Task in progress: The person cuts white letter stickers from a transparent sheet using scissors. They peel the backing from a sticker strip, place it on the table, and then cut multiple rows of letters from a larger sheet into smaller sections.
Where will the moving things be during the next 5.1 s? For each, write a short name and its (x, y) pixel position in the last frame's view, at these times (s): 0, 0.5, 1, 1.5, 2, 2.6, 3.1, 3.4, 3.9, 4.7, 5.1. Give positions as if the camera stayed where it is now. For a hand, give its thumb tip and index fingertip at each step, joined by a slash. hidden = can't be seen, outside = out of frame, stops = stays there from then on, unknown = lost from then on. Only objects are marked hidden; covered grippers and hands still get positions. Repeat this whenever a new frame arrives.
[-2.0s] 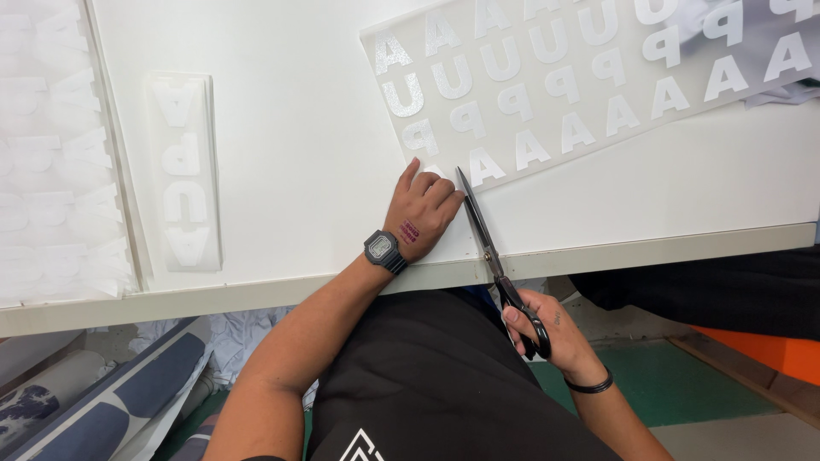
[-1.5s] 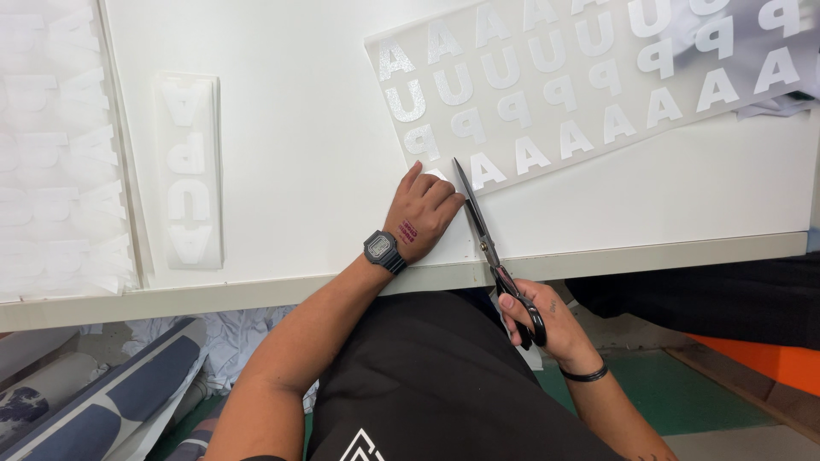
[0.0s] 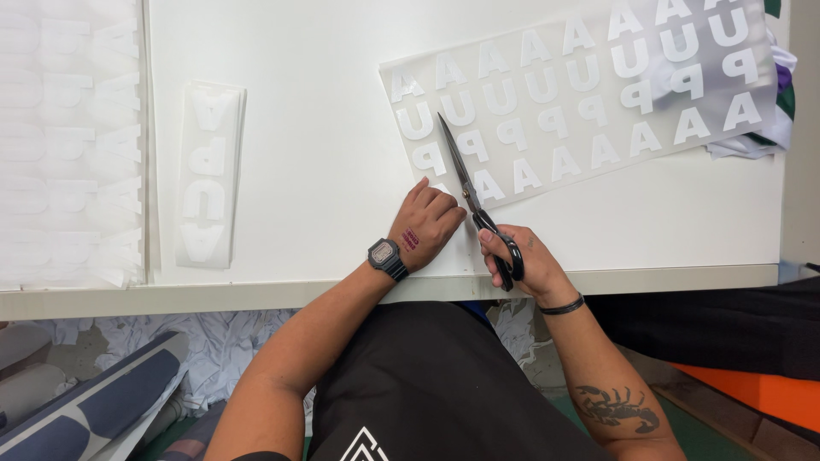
large black-handled scissors: (471, 200) (461, 164) (435, 123) (518, 240) (527, 297) (517, 279) (518, 280) (518, 278) (515, 280) (514, 272) (513, 265)
large transparent sheet of white letters: (579, 102) (579, 102) (579, 102) (579, 102) (617, 104) (590, 89) stops
left hand: (456, 218)/(461, 213) (456, 220)/(460, 217) (450, 217)/(453, 213) (445, 220)/(435, 215) (463, 200)/(444, 157) (470, 203)/(440, 150) (473, 204)/(439, 147) (475, 204)/(438, 143) (475, 157)/(447, 113) (467, 167)/(443, 122) (468, 165)/(443, 121)
right hand: (482, 229)/(484, 252) (467, 189)/(472, 215) (438, 141)/(449, 171) (542, 290)/(530, 300) (540, 345)/(542, 359) (526, 325)/(534, 341) (524, 324)/(532, 341) (524, 323)/(533, 340) (521, 325)/(530, 341) (522, 318)/(529, 333) (520, 310)/(527, 326)

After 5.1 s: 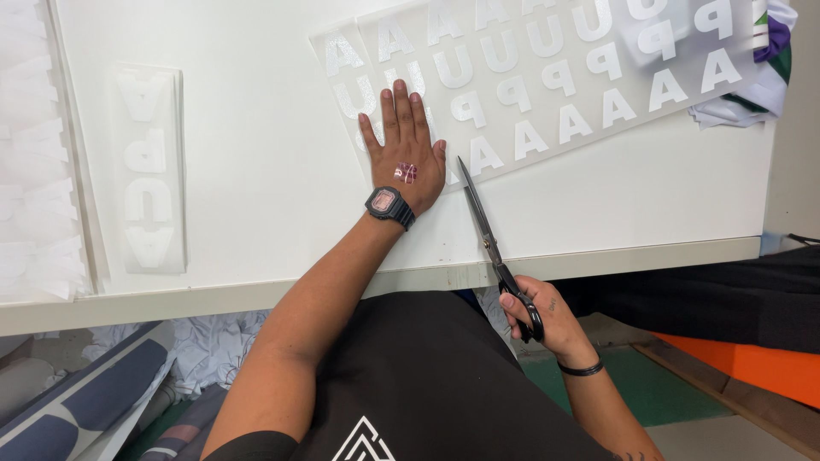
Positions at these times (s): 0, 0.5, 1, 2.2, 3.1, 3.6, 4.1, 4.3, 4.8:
large black-handled scissors: (492, 248) (490, 243) (482, 223) (458, 147) (543, 190) (528, 278) (488, 268) (487, 262) (482, 260)
large transparent sheet of white letters: (556, 61) (556, 61) (556, 61) (556, 61) (556, 61) (596, 56) (544, 80) stops
transparent AUPA letter strip: (364, 120) (364, 120) (364, 120) (364, 120) (294, 125) (283, 120) stops
transparent AUPA letter strip: hidden hidden hidden hidden (347, 118) (329, 115) stops
left hand: (441, 143)/(411, 94) (442, 144)/(412, 95) (441, 143)/(412, 94) (441, 141)/(412, 92) (372, 158)/(344, 103) (480, 151)/(456, 88) (438, 163)/(420, 101) stops
right hand: (499, 295)/(507, 310) (497, 289)/(505, 304) (488, 268)/(498, 284) (465, 184)/(473, 208) (565, 246)/(539, 253) (538, 334)/(532, 340) (501, 320)/(503, 331) (496, 312)/(498, 324) (489, 306)/(492, 320)

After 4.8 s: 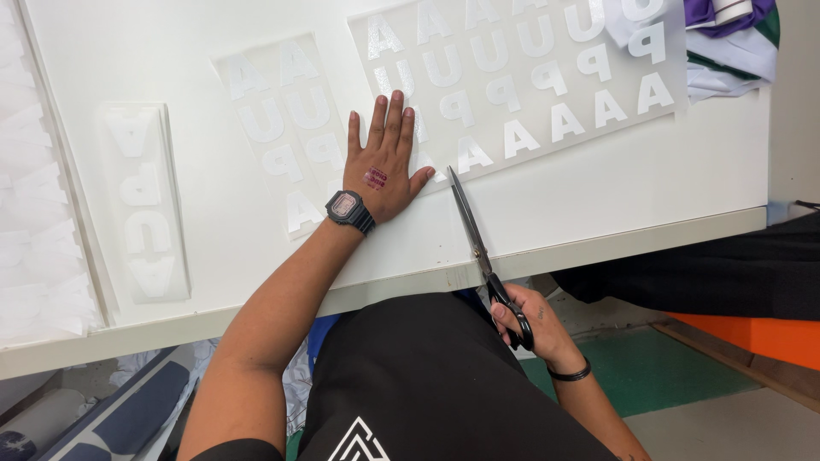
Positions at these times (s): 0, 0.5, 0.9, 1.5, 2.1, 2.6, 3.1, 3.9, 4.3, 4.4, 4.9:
large black-handled scissors: (483, 259) (483, 261) (480, 254) (483, 254) (478, 242) (475, 222) (470, 192) (434, 108) (430, 85) (476, 137) (531, 274)
large transparent sheet of white letters: (519, 74) (523, 63) (523, 63) (523, 63) (523, 63) (523, 63) (523, 63) (523, 63) (523, 63) (523, 63) (552, 62)
transparent AUPA letter strip: hidden hidden hidden hidden hidden hidden hidden hidden (379, 113) (358, 114) (347, 112)
right hand: (494, 304)/(498, 317) (489, 306)/(498, 320) (486, 300)/(493, 314) (489, 302)/(499, 316) (483, 288)/(494, 304) (480, 266)/(493, 283) (474, 232)/(484, 251) (436, 139)/(450, 167) (452, 132)/(450, 155) (503, 197)/(488, 205) (547, 324)/(538, 330)

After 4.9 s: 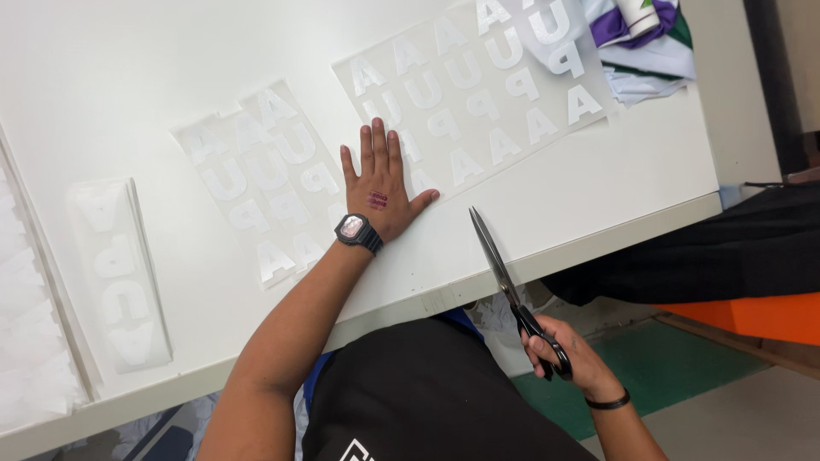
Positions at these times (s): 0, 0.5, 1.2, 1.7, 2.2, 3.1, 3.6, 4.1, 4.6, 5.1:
large black-handled scissors: (509, 289) (485, 269) (484, 269) (482, 265) (475, 247) (455, 199) (445, 182) (419, 127) (522, 174) (521, 290)
large transparent sheet of white letters: (471, 97) (465, 101) (457, 106) (457, 106) (457, 106) (457, 106) (457, 106) (457, 106) (457, 106) (490, 93)
transparent AUPA letter strip: (306, 161) (306, 161) (306, 161) (306, 161) (306, 161) (306, 161) (306, 161) (306, 161) (260, 181) (255, 180)
transparent AUPA letter strip: hidden hidden hidden hidden hidden hidden hidden hidden (346, 147) (330, 151)
right hand: (530, 337)/(525, 343) (500, 311)/(505, 322) (499, 312)/(506, 323) (495, 307)/(503, 320) (486, 287)/(495, 301) (467, 231)/(476, 250) (458, 212)/(465, 232) (427, 146)/(439, 173) (561, 233)/(534, 237) (535, 336)/(530, 341)

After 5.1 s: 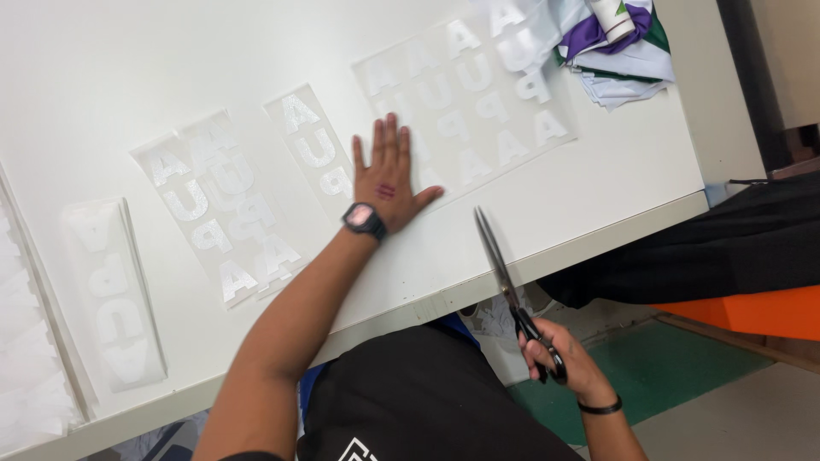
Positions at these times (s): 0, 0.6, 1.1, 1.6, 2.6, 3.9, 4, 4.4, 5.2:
large black-handled scissors: (511, 295) (468, 283) (465, 280) (464, 281) (452, 257) (407, 161) (400, 146) (427, 137) (499, 277)
large transparent sheet of white letters: (464, 105) (416, 132) (414, 132) (414, 132) (414, 132) (414, 132) (414, 132) (414, 132) (449, 119)
transparent AUPA letter strip: (325, 164) (325, 164) (325, 164) (325, 164) (325, 164) (325, 164) (325, 164) (300, 173) (288, 181)
left hand: (441, 191)/(400, 126) (411, 207)/(371, 143) (411, 207)/(371, 143) (408, 206)/(371, 143) (421, 208)/(383, 154) (418, 206)/(381, 150) (418, 207)/(381, 150) (398, 217)/(357, 161) (440, 193)/(404, 139)
right hand: (527, 341)/(523, 346) (483, 325)/(490, 336) (478, 321)/(486, 334) (474, 322)/(484, 336) (460, 295)/(471, 311) (412, 183)/(422, 207) (404, 166)/(416, 191) (459, 178)/(448, 198) (513, 321)/(520, 332)

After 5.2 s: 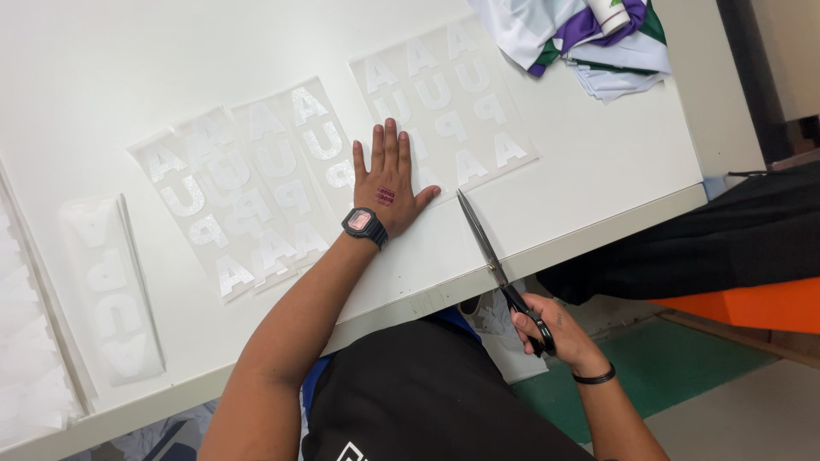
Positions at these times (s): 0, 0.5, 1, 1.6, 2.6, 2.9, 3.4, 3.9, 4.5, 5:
large black-handled scissors: (497, 270) (491, 261) (489, 260) (488, 261) (476, 229) (468, 211) (450, 166) (417, 103) (540, 250) (486, 273)
large transparent sheet of white letters: (443, 110) (443, 110) (442, 109) (442, 109) (442, 109) (442, 109) (442, 109) (442, 109) (461, 103) (412, 111)
transparent AUPA letter strip: (331, 159) (331, 159) (331, 159) (331, 159) (331, 159) (331, 159) (331, 159) (331, 159) (290, 171) (284, 170)
transparent AUPA letter strip: hidden hidden hidden hidden hidden hidden hidden (400, 125) (345, 145) (345, 145)
left hand: (437, 188)/(401, 134) (437, 187)/(402, 133) (437, 187)/(402, 132) (442, 187)/(407, 136) (443, 186)/(408, 135) (443, 186)/(409, 135) (443, 186)/(409, 135) (440, 189)/(405, 137) (463, 165)/(431, 106) (412, 174)/(383, 113)
right hand: (512, 314)/(519, 326) (502, 302)/(511, 315) (499, 300)/(506, 314) (495, 300)/(507, 317) (484, 265)/(494, 282) (477, 242)/(486, 261) (459, 192)/(467, 214) (428, 118)/(436, 148) (546, 300)/(533, 298) (499, 314)/(500, 325)

